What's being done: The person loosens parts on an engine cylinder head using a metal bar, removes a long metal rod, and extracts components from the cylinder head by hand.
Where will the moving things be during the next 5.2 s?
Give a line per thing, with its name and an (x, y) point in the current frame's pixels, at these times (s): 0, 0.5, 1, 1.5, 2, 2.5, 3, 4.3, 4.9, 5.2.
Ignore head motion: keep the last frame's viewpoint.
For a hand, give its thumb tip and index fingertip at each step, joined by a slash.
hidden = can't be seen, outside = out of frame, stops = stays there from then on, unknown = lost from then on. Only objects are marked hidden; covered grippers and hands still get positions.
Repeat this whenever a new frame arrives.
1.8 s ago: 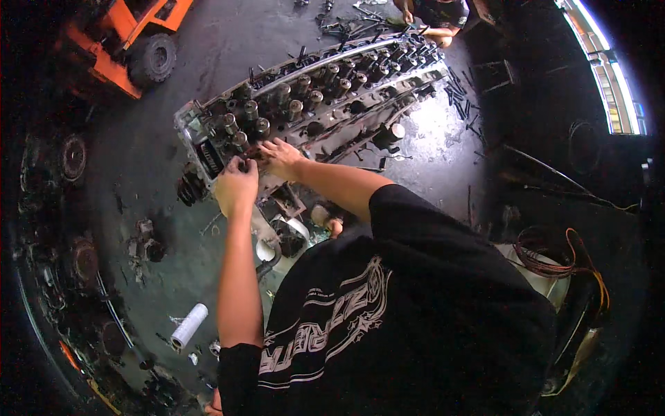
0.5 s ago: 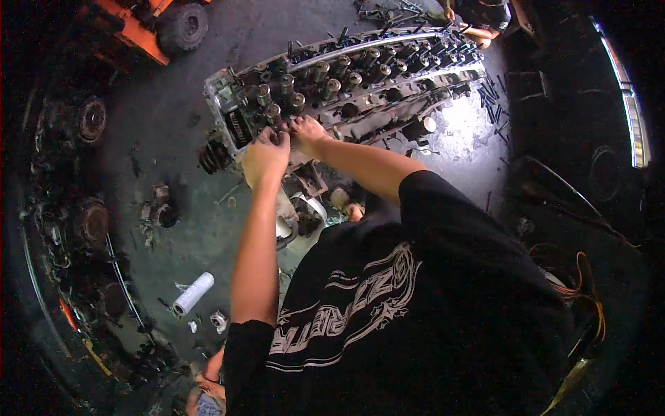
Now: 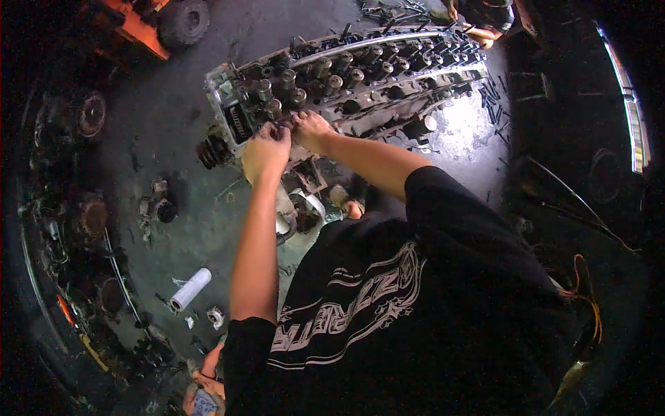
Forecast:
short metal socket tool: hidden hidden hidden hidden hidden (407, 106) (464, 142) (425, 86) stops
small dark socket: (275, 132) (273, 134) (283, 124) (277, 129) (269, 127) (257, 146) (245, 139) (249, 150) (240, 160) (236, 160)
left hand: (286, 124)/(273, 127) (283, 128)/(270, 130) (289, 122)/(275, 120) (290, 123)/(278, 124) (277, 126)/(264, 124) (266, 130)/(255, 132) (248, 138)/(233, 139) (253, 140)/(251, 144) (247, 147)/(238, 150) (245, 147)/(233, 150)
right hand: (297, 138)/(294, 127) (293, 140)/(286, 126) (303, 131)/(296, 122) (300, 132)/(295, 119) (296, 121)/(285, 114) (412, 57)/(401, 68) (457, 141)/(452, 143) (423, 89)/(427, 86) (426, 93)/(423, 84) (427, 96)/(423, 85)

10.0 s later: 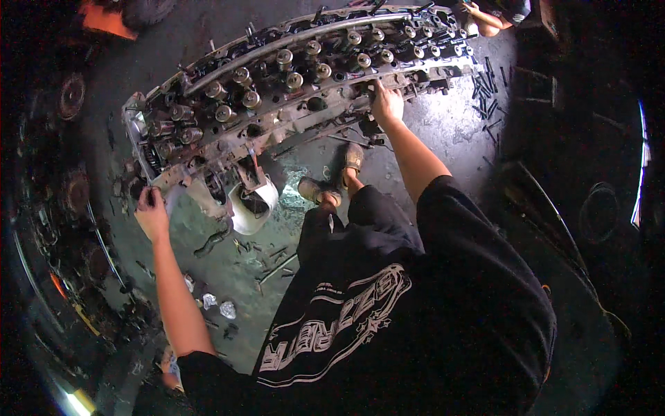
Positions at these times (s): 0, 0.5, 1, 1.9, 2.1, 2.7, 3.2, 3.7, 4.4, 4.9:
left hand: (154, 185)/(151, 187) (152, 187)/(151, 189) (154, 184)/(150, 184) (153, 186)/(149, 186) (155, 185)/(150, 184) (256, 138)/(261, 131) (247, 120)/(256, 116) (249, 122)/(256, 116) (245, 127)/(250, 124) (245, 129)/(253, 122)

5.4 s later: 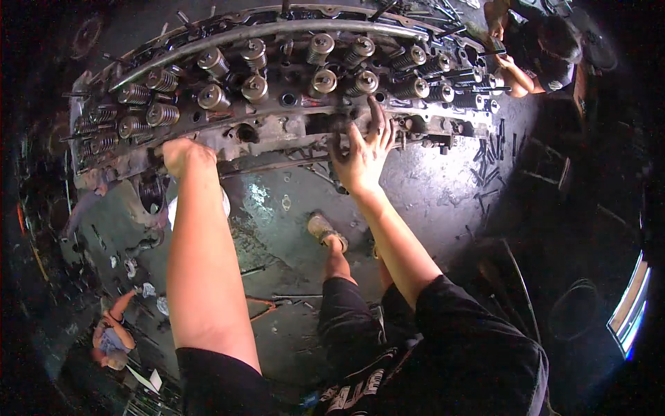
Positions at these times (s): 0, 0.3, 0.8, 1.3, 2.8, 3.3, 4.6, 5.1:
short metal socket tool: (341, 126) (339, 122) (337, 133) (346, 137) hidden (345, 138) (331, 136) (321, 139)
left hand: (185, 132)/(190, 136) (169, 137)/(178, 133) (163, 137)/(176, 127) (177, 138)/(186, 133) (210, 153)/(209, 158) (203, 139)/(207, 149) (202, 142)/(199, 146) (198, 147)/(193, 151)
right hand: (336, 141)/(345, 123) (331, 135)/(340, 122) (336, 143)/(334, 124) (345, 150)/(349, 122) (349, 147)/(363, 130) (343, 147)/(351, 126) (340, 127)/(338, 129) (335, 124)/(329, 126)

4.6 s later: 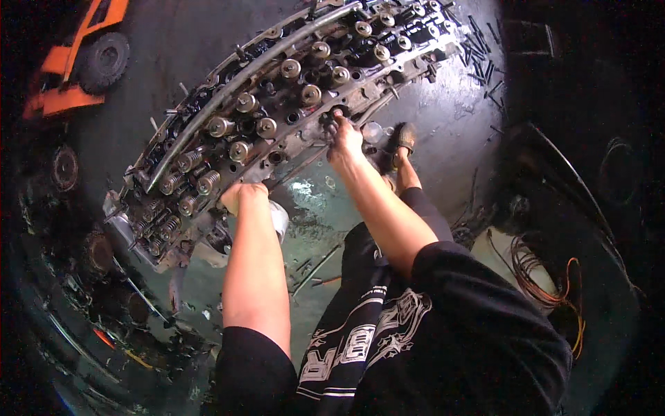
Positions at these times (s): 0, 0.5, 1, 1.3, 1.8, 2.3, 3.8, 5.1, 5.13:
short metal socket tool: (332, 121) (326, 127) (356, 121) (328, 126) (326, 126) (326, 127) (332, 120) (340, 117) (339, 118)
left hand: (237, 180)/(236, 184) (235, 185)/(233, 190) (246, 181)/(240, 181) (238, 178)/(233, 181) (241, 186)/(238, 189) (243, 196)/(242, 199) (231, 172)/(234, 171) (239, 177)/(244, 177) (239, 178)/(244, 178)
right hand: (335, 110)/(334, 112) (330, 110)/(326, 113) (341, 106)/(339, 113) (332, 108)/(331, 112) (334, 106)/(329, 109) (329, 111)/(329, 118) (336, 106)/(333, 113) (350, 98)/(336, 104) (348, 100)/(334, 106)

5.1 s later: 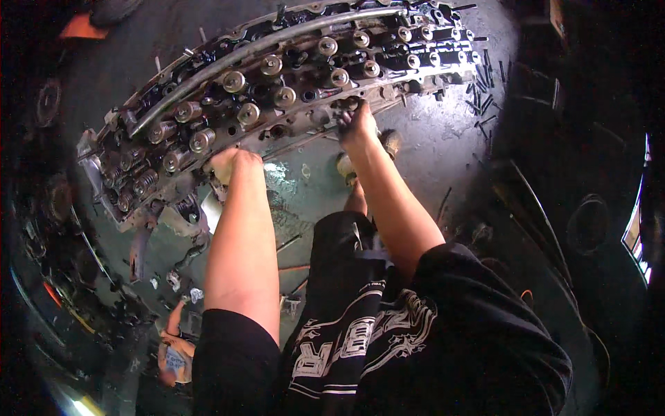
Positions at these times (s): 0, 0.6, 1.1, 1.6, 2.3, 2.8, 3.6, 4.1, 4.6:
short metal socket tool: (350, 108) (344, 107) (340, 105) (339, 105) (336, 107) (340, 107) hidden hidden hidden
left hand: (229, 142)/(234, 144) (242, 151)/(236, 159) (241, 137)/(243, 144) (239, 138)/(241, 144) (223, 146)/(222, 151) (225, 146)/(223, 151) (220, 154)/(218, 159) (225, 150)/(220, 153) (226, 149)/(230, 156)
right hand: (365, 93)/(348, 94) (337, 98)/(337, 110) (350, 91)/(332, 102) (347, 92)/(341, 105) (348, 91)/(345, 105) (356, 96)/(337, 107) (340, 95)/(349, 111) (345, 97)/(354, 113) (335, 97)/(351, 113)

